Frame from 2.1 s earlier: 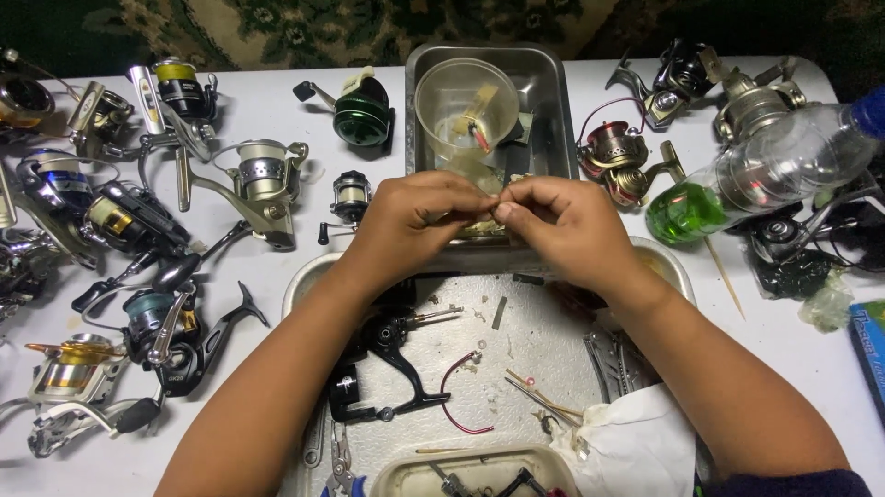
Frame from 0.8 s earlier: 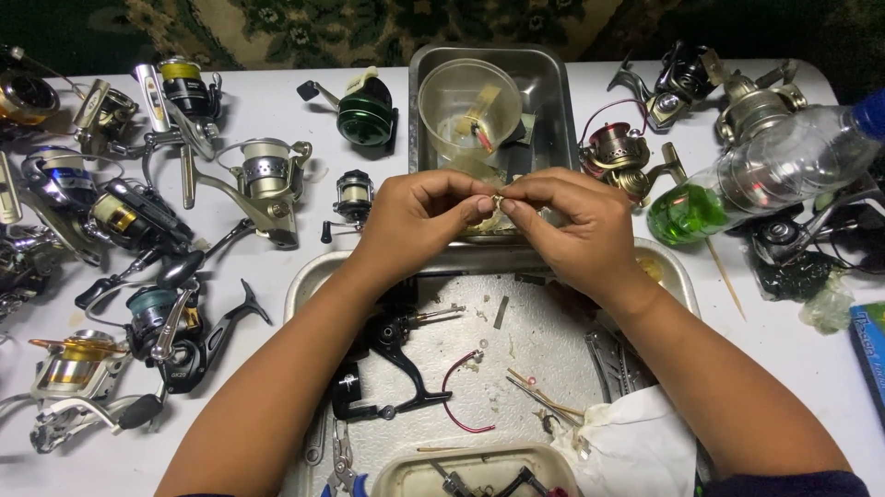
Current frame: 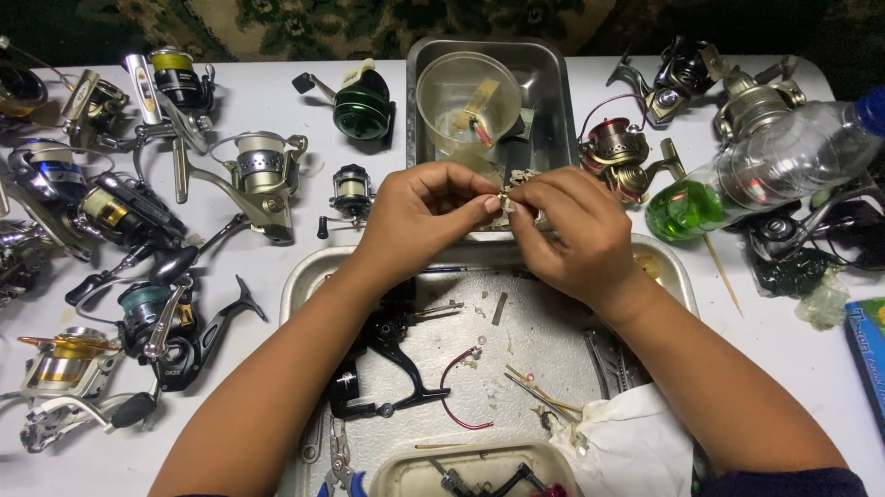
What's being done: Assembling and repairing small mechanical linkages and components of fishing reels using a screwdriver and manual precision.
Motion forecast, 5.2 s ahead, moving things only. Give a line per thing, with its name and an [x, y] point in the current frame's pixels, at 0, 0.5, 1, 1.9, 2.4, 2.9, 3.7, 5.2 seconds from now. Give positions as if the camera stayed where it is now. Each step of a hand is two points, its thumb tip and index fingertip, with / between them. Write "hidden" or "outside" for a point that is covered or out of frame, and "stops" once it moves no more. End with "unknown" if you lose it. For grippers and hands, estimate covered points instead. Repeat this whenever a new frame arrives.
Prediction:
left hand: [497, 205]/[496, 191] [494, 202]/[503, 183] [493, 208]/[501, 191] [495, 205]/[501, 187] [492, 197]/[500, 173] [493, 201]/[500, 192] [490, 194]/[498, 186] [493, 187]/[497, 188]
right hand: [510, 199]/[509, 197] [515, 200]/[511, 199] [512, 200]/[506, 202] [508, 194]/[502, 197] [507, 194]/[505, 179] stops

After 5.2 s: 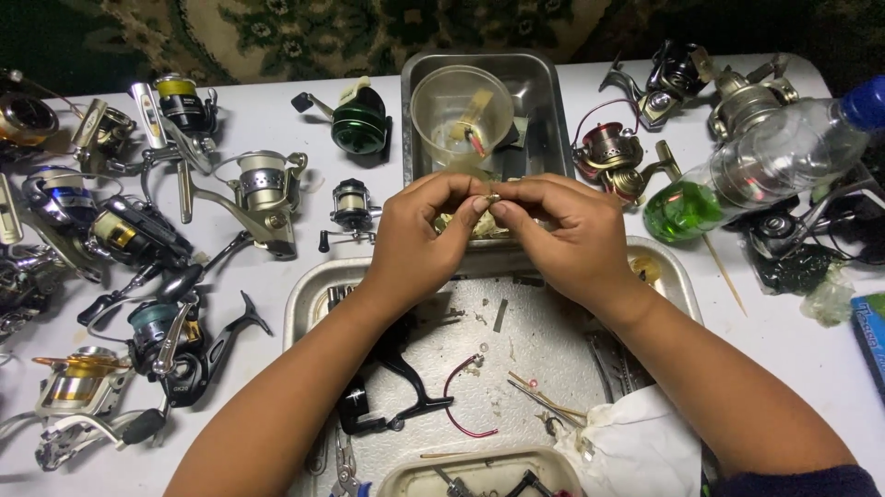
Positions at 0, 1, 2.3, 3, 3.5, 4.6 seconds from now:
right hand: [495, 199]/[492, 188] [495, 200]/[492, 188] [495, 201]/[491, 197] [493, 204]/[490, 195] [493, 202]/[489, 193] [501, 198]/[489, 206]

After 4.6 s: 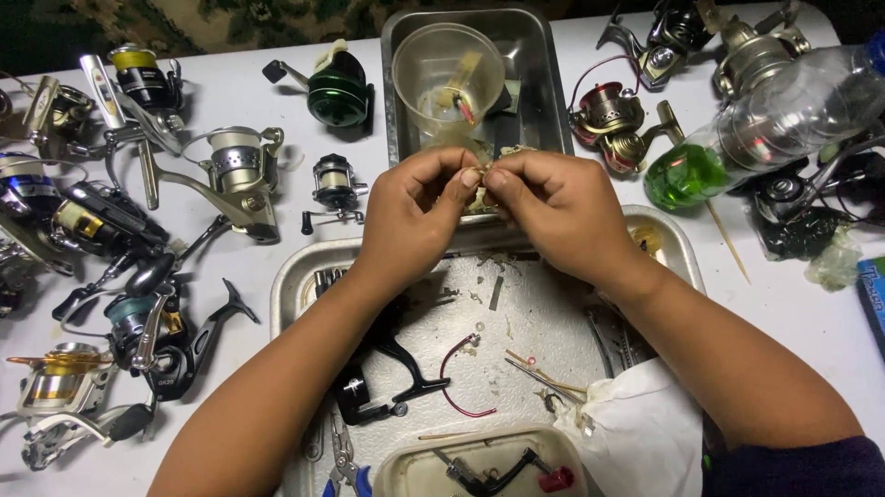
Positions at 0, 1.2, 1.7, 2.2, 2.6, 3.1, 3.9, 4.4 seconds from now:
small metal reel part: [481, 173] [483, 169] [485, 167] [493, 163] [498, 161] [497, 170] [504, 181] [498, 183]
dirty tissue scrap: [480, 193] hidden [483, 175] [479, 163] [477, 163] [451, 171] [496, 183] hidden
left hand: [471, 162]/[483, 164] [476, 162]/[487, 163] [469, 156]/[476, 155] [460, 154]/[470, 150] [451, 157]/[452, 159] [442, 166]/[434, 160] [487, 192]/[490, 173] [490, 190]/[492, 178]
right hand: [493, 167]/[480, 177] [487, 172]/[482, 170] [494, 174]/[487, 161] [509, 165]/[492, 161] [512, 162]/[495, 145] [506, 183]/[496, 156] [509, 193]/[511, 170] [510, 189]/[502, 175]

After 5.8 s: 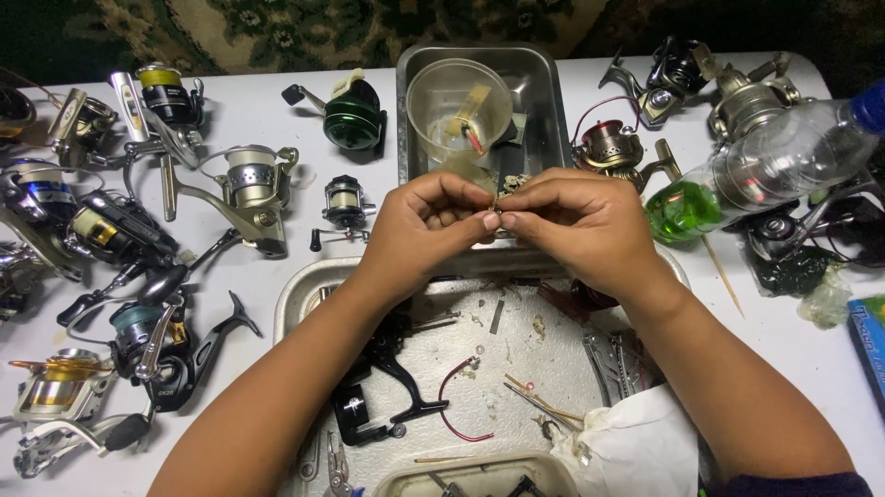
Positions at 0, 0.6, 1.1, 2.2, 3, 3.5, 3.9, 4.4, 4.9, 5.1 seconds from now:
small metal reel part: [496, 211] [492, 212] [475, 193] [494, 213] [512, 229] [522, 240] [517, 236] [516, 229] stops
left hand: [494, 217]/[491, 195] [487, 215]/[485, 186] [476, 206]/[471, 185] [490, 221]/[486, 198] [506, 233]/[506, 223] [513, 239]/[517, 234] [505, 239]/[516, 235] [504, 230]/[513, 224] stops
right hand: [504, 218]/[504, 205] [505, 219]/[496, 203] [535, 179]/[522, 160] [526, 244]/[536, 232] [521, 230]/[521, 220] [525, 245]/[527, 234] [531, 234]/[519, 242] [527, 228]/[523, 224] stops

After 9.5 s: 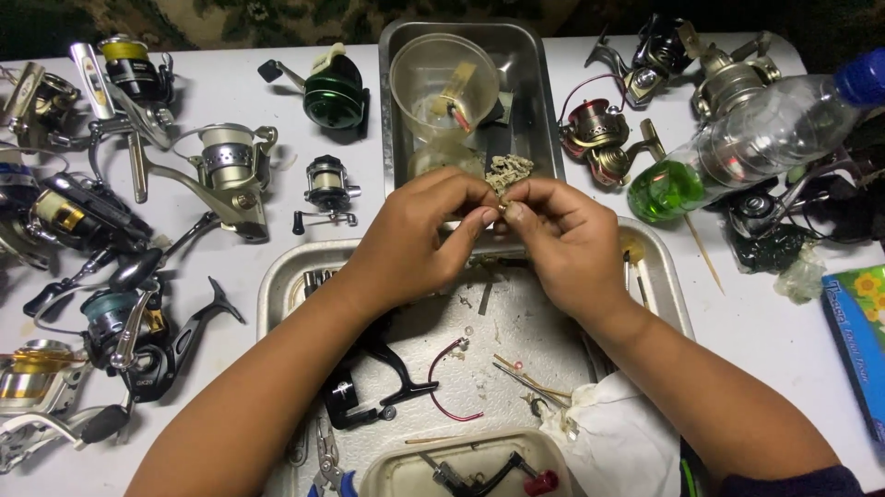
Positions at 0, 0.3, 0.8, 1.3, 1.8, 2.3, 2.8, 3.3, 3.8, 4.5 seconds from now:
small metal reel part: [501, 208] [499, 210] [499, 207] [502, 213] [492, 215] [504, 212] [503, 218] [511, 203] [505, 227] hidden
left hand: [490, 211]/[498, 210] [490, 210]/[494, 210] [487, 204]/[498, 204] [486, 210]/[501, 205] [479, 203]/[495, 202] [491, 206]/[502, 212] [476, 212]/[490, 219] [498, 218]/[512, 209] [497, 232]/[493, 224] [488, 217]/[500, 210]
right hand: [513, 206]/[506, 202] [509, 203]/[502, 203] [509, 208]/[504, 198] [503, 217]/[510, 204] [511, 227]/[514, 223] [506, 223]/[509, 201] [510, 228]/[516, 207] [510, 218]/[510, 220] [517, 222]/[521, 243] [543, 375]/[565, 397]

